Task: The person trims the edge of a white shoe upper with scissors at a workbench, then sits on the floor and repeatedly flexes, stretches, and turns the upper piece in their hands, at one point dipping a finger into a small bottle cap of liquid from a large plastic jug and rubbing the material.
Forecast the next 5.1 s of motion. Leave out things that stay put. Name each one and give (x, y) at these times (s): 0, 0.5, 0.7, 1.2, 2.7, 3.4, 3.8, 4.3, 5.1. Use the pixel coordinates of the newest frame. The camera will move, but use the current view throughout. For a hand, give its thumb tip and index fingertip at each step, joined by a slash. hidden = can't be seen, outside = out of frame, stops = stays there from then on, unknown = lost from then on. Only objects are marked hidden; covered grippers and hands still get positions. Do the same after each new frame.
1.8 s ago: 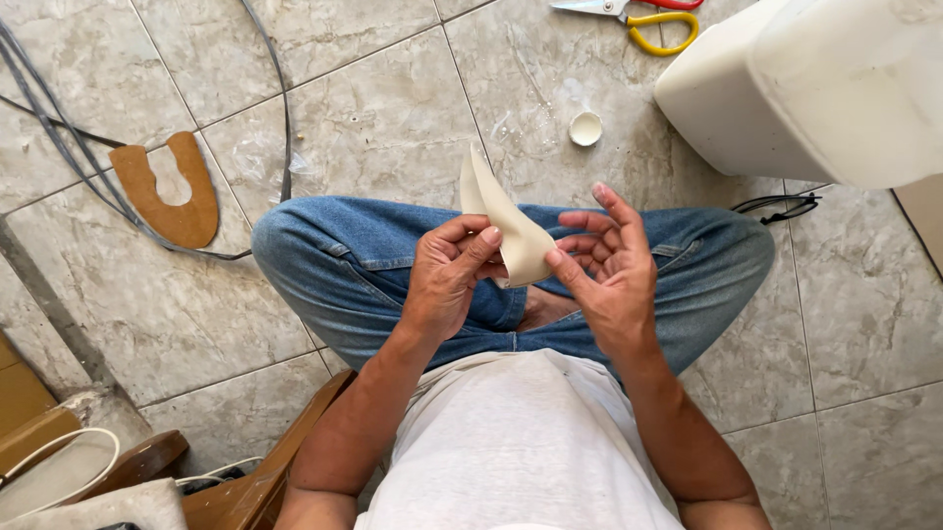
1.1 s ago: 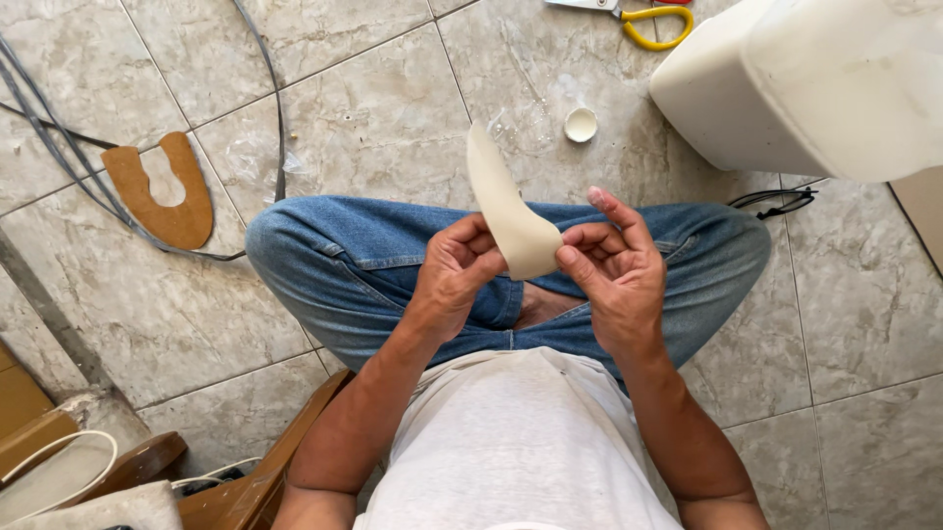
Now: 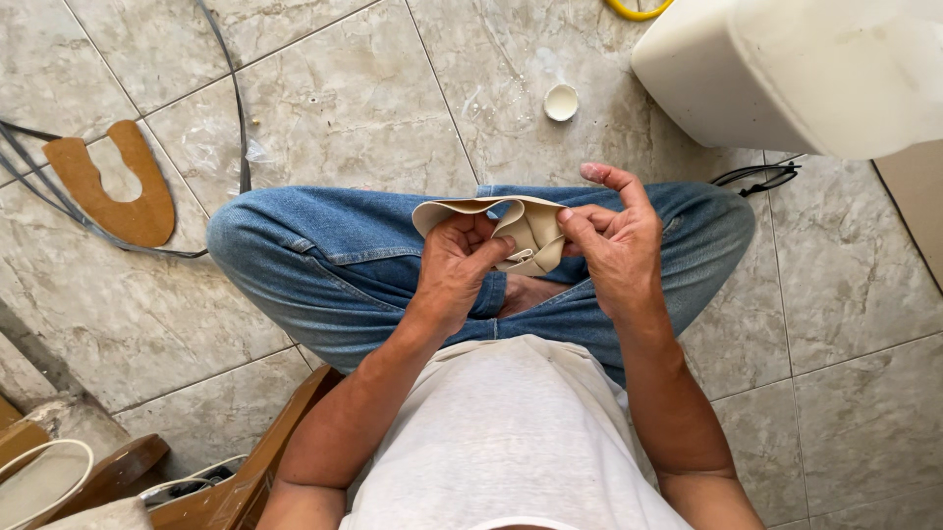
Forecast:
cream shoe upper: (508, 230) (488, 210) (477, 214) (485, 215) (475, 193) (507, 204) (502, 212) (477, 178) (476, 136)
left hand: (510, 241)/(506, 234) (515, 241)/(513, 233) (517, 234)/(523, 200) (495, 229)/(513, 200) (445, 253)/(474, 242) (435, 222)/(481, 213) (448, 228)/(485, 212) (435, 210)/(478, 189) (404, 121)/(478, 88)
right hand: (565, 211)/(585, 171) (552, 232)/(579, 192) (519, 267)/(551, 226) (556, 254)/(592, 199) (557, 227)/(551, 178) (576, 226)/(584, 155) (568, 228)/(575, 159) (552, 216)/(556, 159) (548, 164)/(584, 111)

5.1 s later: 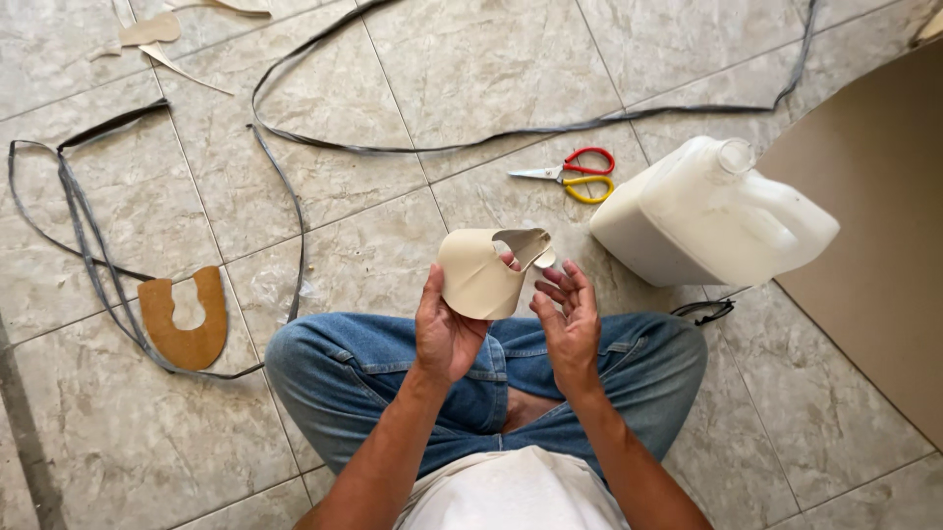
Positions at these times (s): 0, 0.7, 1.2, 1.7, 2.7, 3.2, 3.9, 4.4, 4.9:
cream shoe upper: (483, 274) (503, 273) (508, 284) (524, 292) (518, 284) (495, 300) (471, 324) (480, 339) (485, 349)
left hand: (433, 263)/(484, 243) (464, 284)/(496, 281) (496, 299)/(508, 306) (500, 300)/(507, 282) (492, 286)/(504, 277) (470, 291)/(499, 279) (441, 317)/(477, 294) (434, 339)/(477, 320) (448, 334)/(471, 313)
right hand: (537, 295)/(561, 260) (499, 319)/(534, 268) (530, 300)/(560, 259) (551, 298)/(576, 262) (559, 275)/(568, 248) (553, 328)/(558, 305) (645, 271)/(614, 338) (566, 341)/(537, 291) (552, 347)/(539, 294)

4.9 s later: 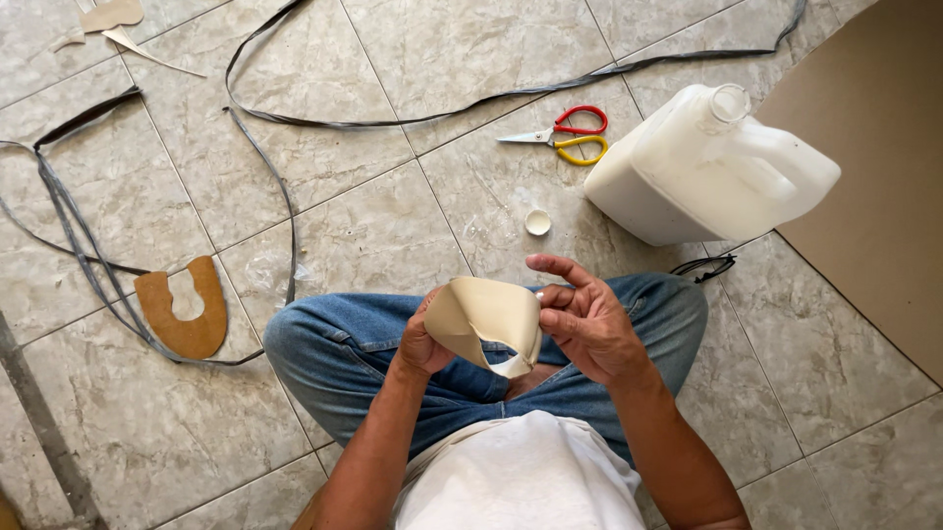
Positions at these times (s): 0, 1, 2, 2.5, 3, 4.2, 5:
cream shoe upper: (483, 321) (486, 304) (480, 295) (509, 290) (482, 311) (489, 310) (491, 292)
left hand: (446, 308)/(468, 286) (466, 311)/(483, 283) (450, 303)/(475, 290) (502, 342)/(511, 319) (466, 273)/(471, 257) (450, 286)/(450, 286) (446, 286)/(447, 276)
right hand: (547, 315)/(533, 262) (556, 297)/(573, 261) (518, 304)/(546, 241) (516, 307)/(558, 238) (509, 327)/(531, 245) (530, 296)/(527, 256) (540, 289)/(548, 236)

